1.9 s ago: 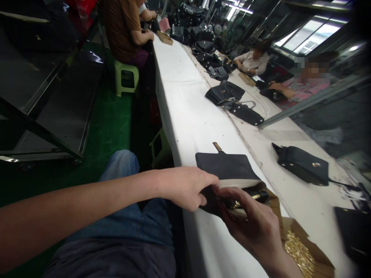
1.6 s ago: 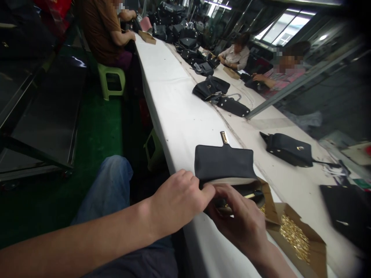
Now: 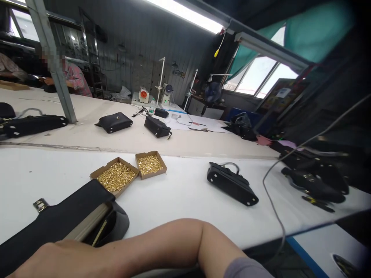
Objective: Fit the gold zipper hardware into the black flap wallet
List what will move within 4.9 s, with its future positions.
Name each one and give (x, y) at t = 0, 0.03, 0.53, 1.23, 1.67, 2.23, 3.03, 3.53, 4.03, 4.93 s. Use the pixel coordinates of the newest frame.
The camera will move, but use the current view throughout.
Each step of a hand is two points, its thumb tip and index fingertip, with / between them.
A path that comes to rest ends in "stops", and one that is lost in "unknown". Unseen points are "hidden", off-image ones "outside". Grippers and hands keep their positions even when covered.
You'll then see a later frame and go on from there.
black flap wallet: hidden hidden (38, 250) (22, 264) (15, 260) (11, 266) (24, 260) (17, 261) (25, 256) (27, 258)

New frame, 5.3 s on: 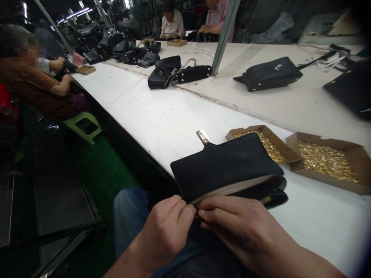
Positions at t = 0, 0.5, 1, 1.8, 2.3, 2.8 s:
black flap wallet: (228, 175) (227, 173) (224, 172) (222, 169) (225, 170) (226, 171)
left hand: (189, 212)/(194, 221) (188, 210)/(194, 221) (188, 208)/(196, 218) (190, 202)/(198, 209) (197, 203)/(195, 210) (195, 207)/(192, 211)
right hand: (209, 220)/(202, 222) (211, 217)/(206, 225) (211, 215)/(205, 219) (207, 210)/(204, 205) (210, 216)/(207, 211) (215, 218)/(210, 215)

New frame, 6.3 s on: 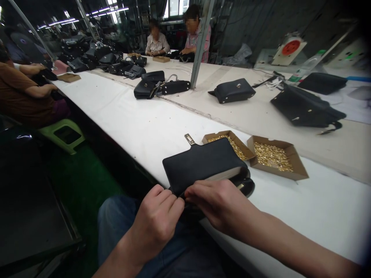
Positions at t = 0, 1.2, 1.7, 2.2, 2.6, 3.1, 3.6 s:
left hand: (178, 203)/(183, 214) (176, 203)/(180, 215) (176, 201)/(181, 210) (177, 200)/(181, 207) (176, 198)/(184, 206) (176, 198)/(183, 203) (180, 198)/(184, 196)
right hand: (197, 198)/(190, 203) (193, 200)/(188, 205) (192, 198)/(187, 203) (196, 200)/(186, 205) (201, 205)/(189, 208) (200, 205)/(192, 211) (191, 196)/(184, 205)

